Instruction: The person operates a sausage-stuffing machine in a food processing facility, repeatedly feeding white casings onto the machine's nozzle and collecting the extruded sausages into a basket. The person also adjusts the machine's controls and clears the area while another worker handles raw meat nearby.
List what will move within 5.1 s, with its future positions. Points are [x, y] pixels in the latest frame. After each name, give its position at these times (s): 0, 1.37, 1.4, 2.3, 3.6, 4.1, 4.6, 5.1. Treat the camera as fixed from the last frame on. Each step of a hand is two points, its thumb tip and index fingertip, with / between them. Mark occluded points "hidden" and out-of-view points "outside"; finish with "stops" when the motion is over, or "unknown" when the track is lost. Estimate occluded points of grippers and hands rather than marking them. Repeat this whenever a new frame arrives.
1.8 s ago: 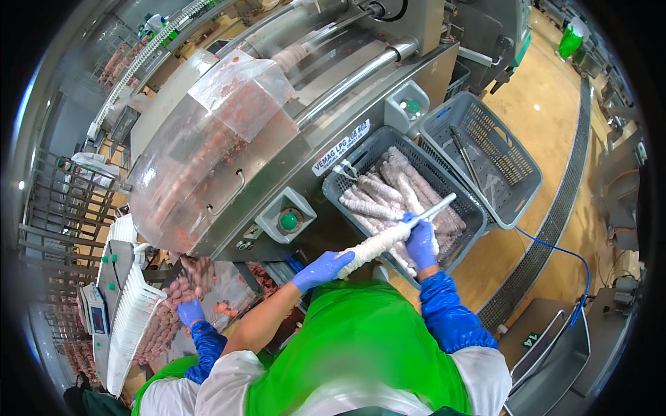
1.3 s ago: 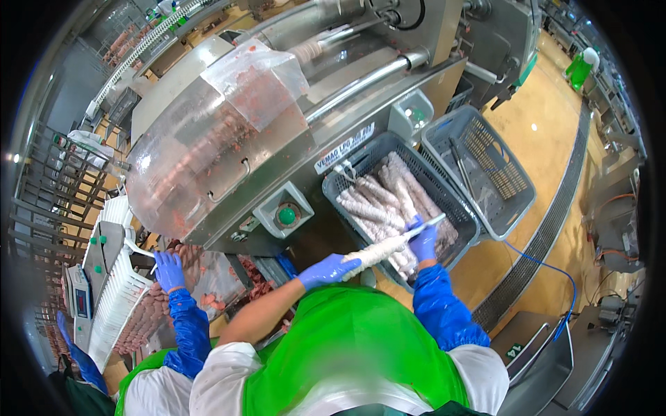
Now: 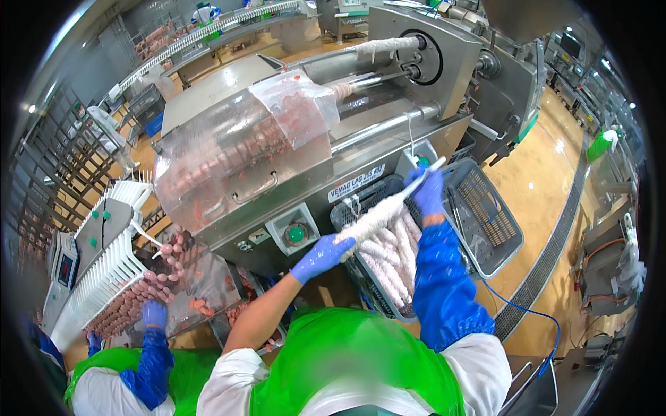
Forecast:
long metal rod: [381, 212] [366, 229] [366, 230] [386, 230] [379, 228] stops
white shirred sausage casing: [373, 219] [354, 239] [352, 240] [386, 231] hidden [391, 223] stops
left hand: [353, 240]/[352, 250] [341, 269]/[334, 260] [335, 270]/[328, 258] [347, 251]/[348, 246] [295, 250]/[293, 248] [302, 238]/[300, 242] stops
right hand: [428, 168]/[415, 166] [405, 227]/[410, 212] [412, 229]/[422, 209] [419, 220]/[416, 215] [352, 106]/[348, 103] [373, 137]/[373, 130] [369, 130]/[371, 128] [370, 138]/[371, 138]

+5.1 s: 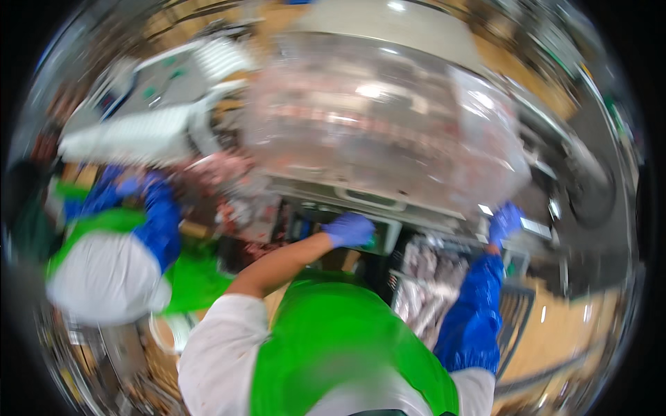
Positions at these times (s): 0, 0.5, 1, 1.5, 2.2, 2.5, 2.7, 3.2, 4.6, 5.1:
left hand: [367, 240]/[364, 237] [359, 241]/[354, 237] [357, 240]/[353, 236] [356, 240]/[351, 237] [355, 241]/[351, 236] [354, 241]/[350, 237] [356, 242]/[352, 237] [356, 242]/[352, 238] [372, 229]/[364, 222] [352, 236]/[345, 234]
right hand: [498, 207]/[499, 206] [525, 266]/[537, 262] [481, 244]/[513, 249] [483, 250]/[513, 246] [492, 260]/[509, 266] [493, 261]/[509, 267] [495, 262]/[510, 269] [494, 258]/[501, 262] [490, 253]/[495, 251] [491, 259]/[495, 260]

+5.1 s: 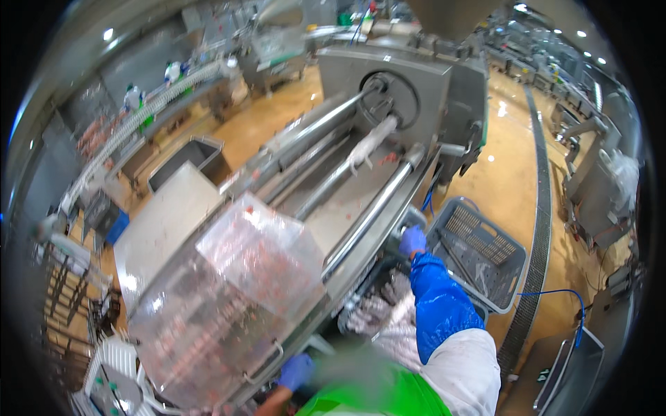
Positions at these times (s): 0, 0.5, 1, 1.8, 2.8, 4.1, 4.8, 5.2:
long metal rod: hidden [400, 308] [303, 265] [204, 254] [194, 275] [201, 270] [202, 274] [388, 296]
white shirred sausage casing: hidden [405, 302] [295, 284] [179, 273] [197, 268] [304, 141] [258, 189] [258, 189]
left hand: [312, 365]/[308, 367] [346, 366]/[338, 358] [274, 349]/[262, 356] [170, 318]/[164, 322] [177, 317]/[170, 320] [177, 318]/[170, 319] [172, 320]/[163, 317] [220, 258]/[215, 243]
right hand: [405, 241]/[409, 235] [408, 294]/[402, 289] [371, 232]/[384, 189] [241, 228]/[218, 220] [310, 149]/[303, 142] [278, 182]/[273, 175] [218, 263]/[212, 261] [400, 294]/[393, 292]

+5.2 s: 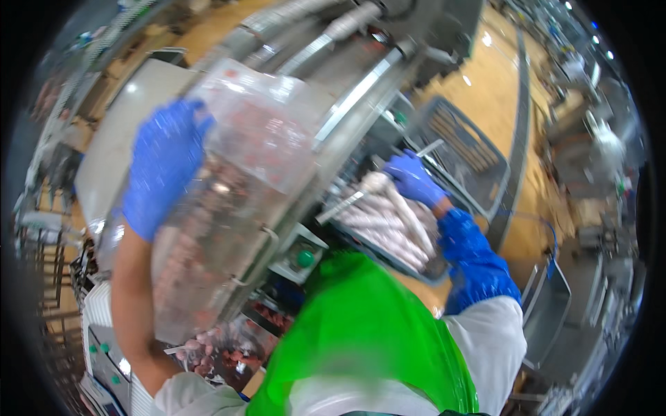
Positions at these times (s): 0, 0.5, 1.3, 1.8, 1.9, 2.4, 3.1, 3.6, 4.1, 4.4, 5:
long metal rod: [381, 181] [375, 203] stops
white shirred sausage casing: [286, 12] outside [331, 2] [313, 52] stops
left hand: [203, 123]/[197, 107] [286, 27]/[278, 25] [252, 62]/[246, 65] [318, 265]/[314, 268] [308, 260]/[302, 260] [286, 280]/[282, 283] [302, 270]/[297, 272] [304, 267]/[298, 270] [307, 269]/[302, 270] [308, 258]/[303, 258] [303, 265]/[301, 261]
right hand: [395, 178]/[387, 175] [382, 203]/[372, 196] outside [411, 64]/[421, 52] [412, 106]/[415, 98] [398, 101]/[398, 104] [402, 98]/[404, 102] [403, 99]/[405, 103] [405, 97]/[406, 102] [361, 102]/[360, 83] [304, 126]/[303, 123]

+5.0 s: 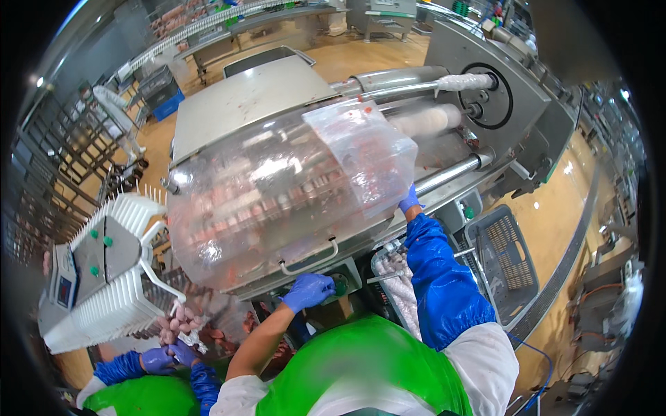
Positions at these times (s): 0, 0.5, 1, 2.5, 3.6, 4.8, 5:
right hand: [388, 180]/[388, 177] [373, 182]/[376, 176] [376, 179]/[378, 175] [427, 182]/[426, 171] [407, 150]/[402, 144] [452, 133]/[448, 129] [461, 111]/[453, 107]

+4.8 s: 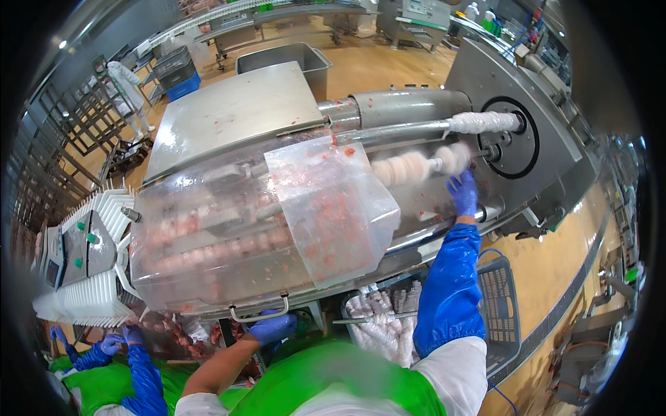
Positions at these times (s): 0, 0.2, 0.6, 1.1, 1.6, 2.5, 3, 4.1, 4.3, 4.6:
white shirred sausage casing: [416, 166] [430, 166] [402, 169] [442, 153] hidden hidden hidden hidden hidden hidden
left hand: [293, 329]/[290, 327] [295, 327]/[293, 324] [293, 327]/[292, 324] [291, 334]/[289, 331] [262, 359]/[260, 355] [266, 401]/[267, 403] outside outside outside outside
right hand: [465, 174]/[461, 167] [479, 150]/[471, 143] [398, 193]/[409, 183] [403, 243]/[416, 231] [383, 234]/[387, 230] [239, 349]/[234, 338] [293, 361]/[299, 363] outside outside [308, 402]/[313, 396]

